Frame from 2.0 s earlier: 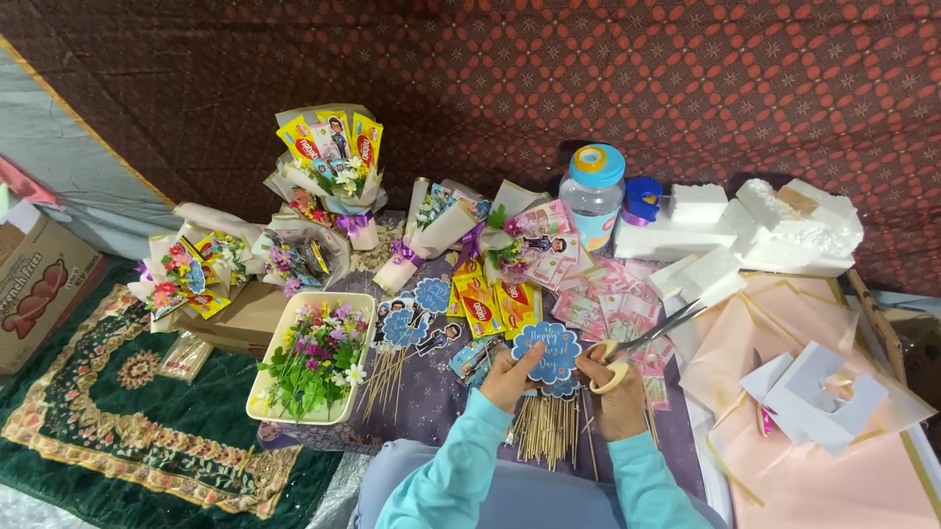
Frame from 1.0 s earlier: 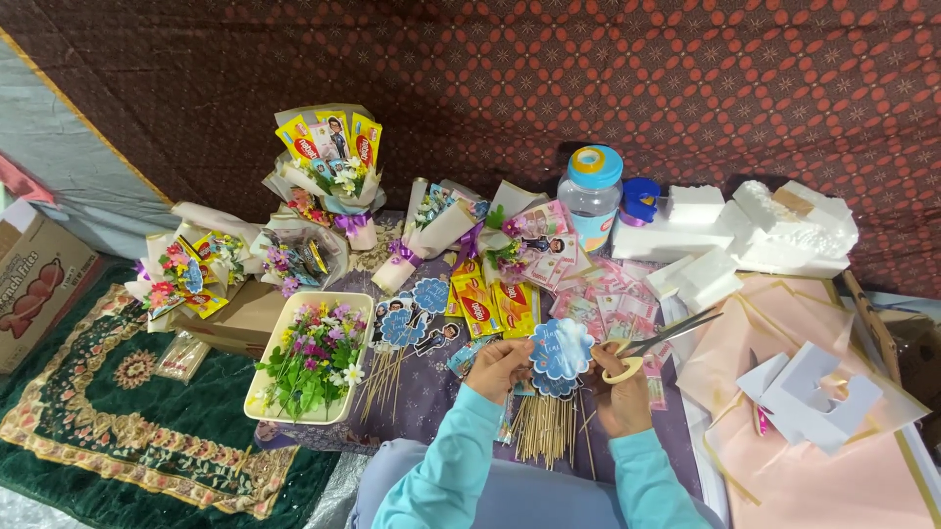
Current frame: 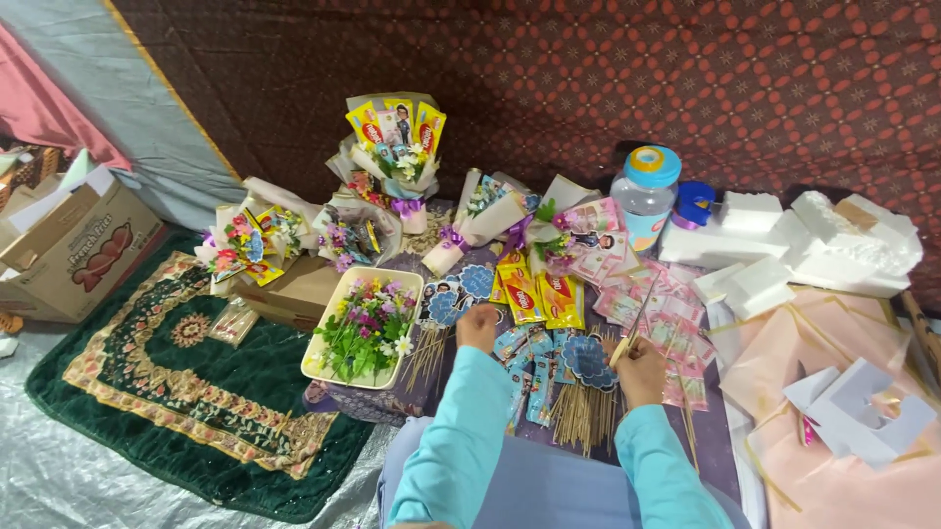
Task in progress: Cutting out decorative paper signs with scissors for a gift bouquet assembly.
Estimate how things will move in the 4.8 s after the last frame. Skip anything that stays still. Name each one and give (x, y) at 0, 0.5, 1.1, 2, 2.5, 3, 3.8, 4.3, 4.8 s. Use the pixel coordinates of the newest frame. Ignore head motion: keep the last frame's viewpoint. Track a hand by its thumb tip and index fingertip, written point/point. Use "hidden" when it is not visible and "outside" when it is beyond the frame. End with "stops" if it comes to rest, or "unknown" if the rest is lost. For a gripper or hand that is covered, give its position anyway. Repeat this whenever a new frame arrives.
scissors with cream handles: (632, 332) (588, 339) (561, 341) (559, 343) (566, 336) (592, 328) (651, 324) (627, 365) (633, 366)
blue scalloped paper sign: hidden hidden hidden hidden (498, 306) (502, 288) (587, 341) (588, 310) (607, 318)
left hand: (493, 316)/(493, 310) (473, 330)/(467, 313) (492, 347)/(488, 347) (495, 335)/(494, 321) (470, 322)/(439, 302) (490, 297)/(498, 309) (586, 347)/(576, 337) (585, 314)/(546, 287) (607, 324)/(591, 319)
right hand: (610, 347)/(611, 351) (562, 359)/(571, 355) (533, 345)/(545, 364) (534, 345)/(543, 362) (542, 345)/(552, 361) (563, 326)/(559, 346) (604, 340)/(616, 329) (614, 385)/(601, 382) (623, 383)/(604, 378)

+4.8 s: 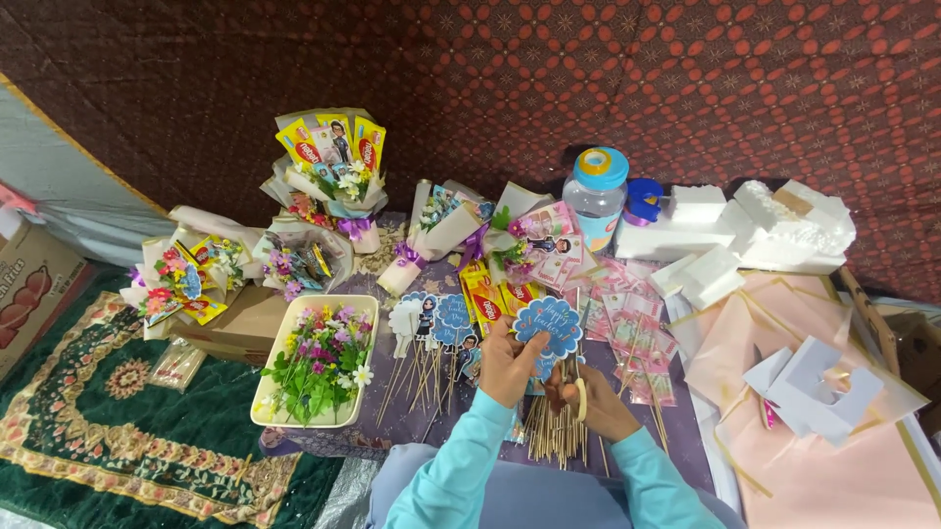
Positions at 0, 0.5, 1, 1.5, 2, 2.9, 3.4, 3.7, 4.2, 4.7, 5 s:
scissors with cream handles: (576, 373) (580, 368) (579, 365) (581, 364) (585, 384) (581, 395) (581, 405) (580, 394) stops
blue scalloped paper sign: (547, 328) (549, 327) (547, 326) (542, 326) (537, 351) (528, 360) (519, 372) (529, 360) (539, 349) (537, 369) (533, 368)
left hand: (547, 335)/(532, 331) (544, 336)/(525, 345) (544, 334)/(528, 340) (540, 332)/(527, 332) (529, 349)/(492, 356) (524, 359)/(481, 354) (517, 372)/(473, 355) (523, 362)/(485, 356) (536, 350)/(499, 354) (533, 371)/(491, 361) (528, 369)/(486, 358)
right hand: (567, 393)/(551, 389) (565, 387)/(557, 388) (560, 381)/(561, 390) (558, 378)/(564, 388) (586, 402)/(570, 409) (580, 413)/(585, 430) (581, 430)/(601, 445) (584, 415)/(584, 428) (576, 401)/(571, 414) (585, 410)/(570, 419) (583, 409)/(580, 423)

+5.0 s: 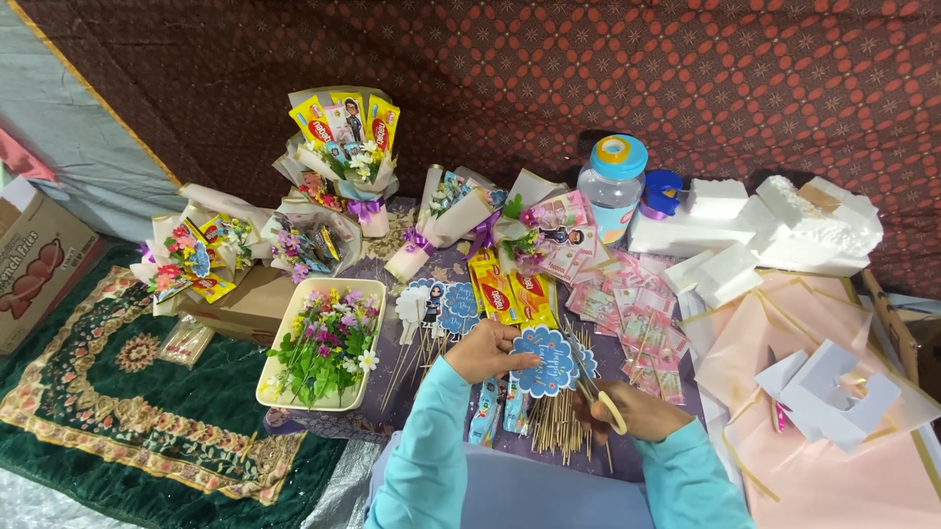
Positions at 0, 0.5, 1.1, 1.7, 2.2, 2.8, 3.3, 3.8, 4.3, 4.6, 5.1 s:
scissors with cream handles: (591, 388) (591, 389) (592, 390) (592, 396) (592, 407) (610, 376) (639, 333) (641, 327) (592, 321) stops
blue scalloped paper sign: (543, 361) (540, 364) (539, 365) (534, 371) (524, 379) (534, 328) (580, 323) (506, 304) (455, 312) stops
blue scalloped paper sign: (410, 303) (410, 303) (410, 303) (410, 303) (410, 303) (410, 303) (410, 303) (410, 303) (410, 303) (408, 307) (402, 274)
left hand: (538, 362)/(495, 349) (536, 366)/(524, 334) (535, 366)/(525, 337) (532, 371)/(518, 340) (524, 379)/(482, 354) (523, 331)/(528, 335) (567, 337)/(567, 342) (489, 315)/(487, 310) (417, 325)/(418, 324) (417, 328)/(408, 319) (408, 301)/(398, 283)
right hand: (593, 406)/(588, 419) (594, 410)/(593, 421) (592, 412)/(600, 423) (593, 418)/(608, 437) (589, 431)/(607, 440) (580, 382)/(577, 379) (588, 342)/(606, 337) (599, 327)/(609, 331) (552, 329)/(557, 332) stops

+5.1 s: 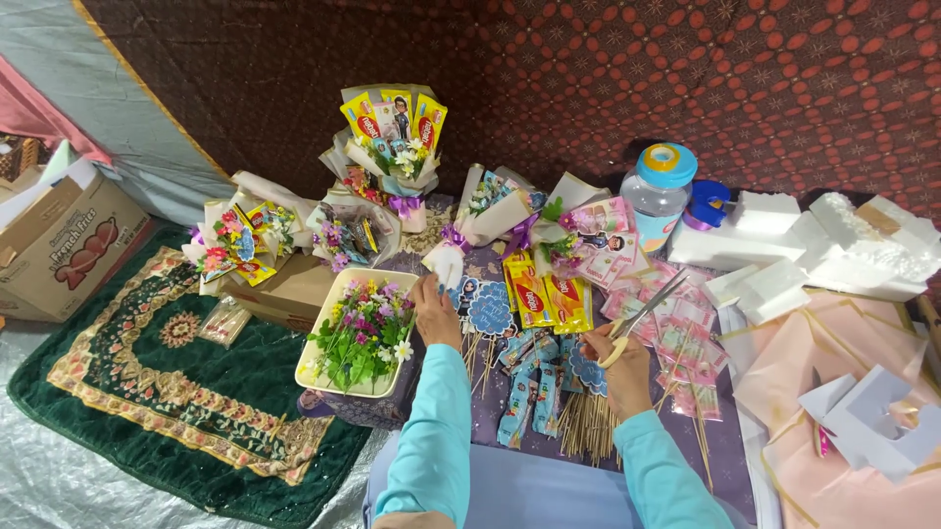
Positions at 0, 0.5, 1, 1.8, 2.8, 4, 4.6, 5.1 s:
scissors with cream handles: (628, 325) (670, 328) (701, 337) (628, 390) (632, 392) (625, 390) (624, 390) (617, 388)
blue scalloped paper sign: (444, 266) (609, 319) (640, 318) (608, 334) (598, 341) (593, 344) (590, 346) (586, 346)
left hand: (444, 294)/(436, 277) (583, 341)/(575, 313) (608, 345)/(601, 325) (595, 340)/(591, 336) (596, 334)/(585, 338) (584, 328)/(564, 337) stops
right hand: (586, 333)/(596, 336) (619, 321)/(637, 330) (648, 325)/(674, 333) (591, 388)/(597, 397) (598, 398)/(607, 414) (588, 388)/(608, 412) stops

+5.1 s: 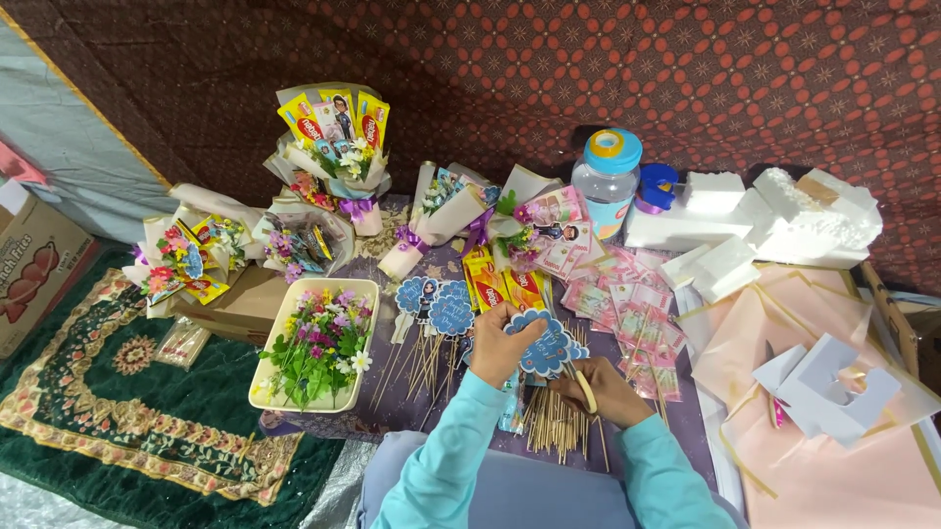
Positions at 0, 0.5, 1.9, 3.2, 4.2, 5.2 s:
scissors with cream handles: (578, 381) (581, 381) (589, 395) (575, 403) (575, 395) (585, 393)
blue scalloped paper sign: (540, 344) (532, 348) (508, 371) (513, 378) (523, 365) (551, 357)
left hand: (538, 322)/(520, 333) (538, 325)/(519, 333) (528, 362)/(511, 359) (533, 371)/(526, 341) (542, 352)/(528, 327) (557, 328)/(542, 326)
right hand: (549, 386)/(570, 402) (555, 393)/(580, 406) (586, 419)/(610, 421) (582, 420)/(574, 439) (587, 409)/(573, 436) (581, 394)/(564, 415)

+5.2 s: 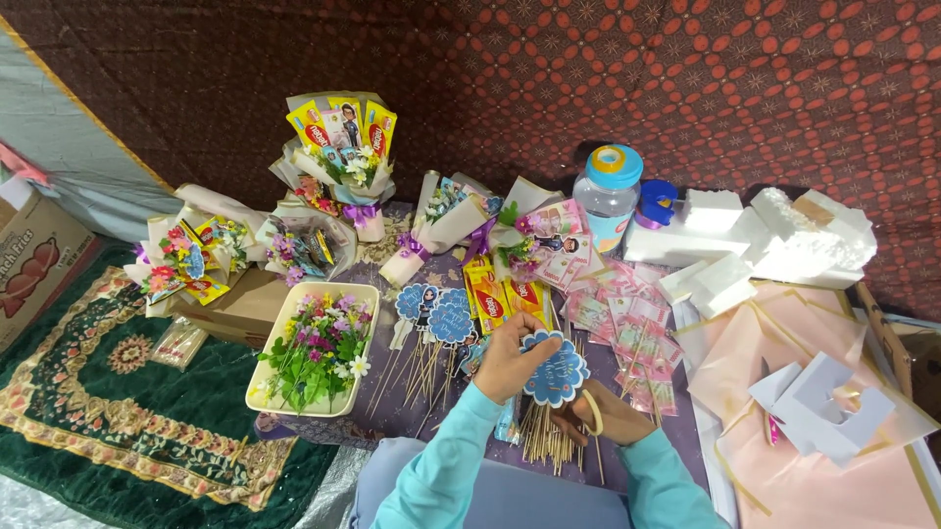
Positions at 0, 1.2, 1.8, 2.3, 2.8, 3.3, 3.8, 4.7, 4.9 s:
scissors with cream handles: (585, 404) (597, 398) (616, 352) (633, 348) (613, 357) (568, 405) (571, 401) (577, 402) (579, 402)
blue scalloped paper sign: (551, 367) (541, 379) (569, 380) (586, 364) (551, 368) (513, 387) (520, 372) (528, 375) (530, 374)
left hand: (558, 339)/(543, 336) (556, 357)/(545, 347) (560, 339)/(549, 364) (583, 376)/(566, 414) (557, 348)/(544, 347) (532, 381)/(512, 333) (536, 356)/(488, 358) (541, 353)/(526, 339) (541, 351)/(521, 346)
right hand: (581, 405)/(563, 426) (593, 421)/(606, 430) (579, 370)/(583, 369) (590, 356)/(603, 354) (597, 371)/(591, 389) (578, 430)/(566, 443) (568, 419)/(555, 421) (576, 419)/(564, 427) (580, 418)/(563, 427)

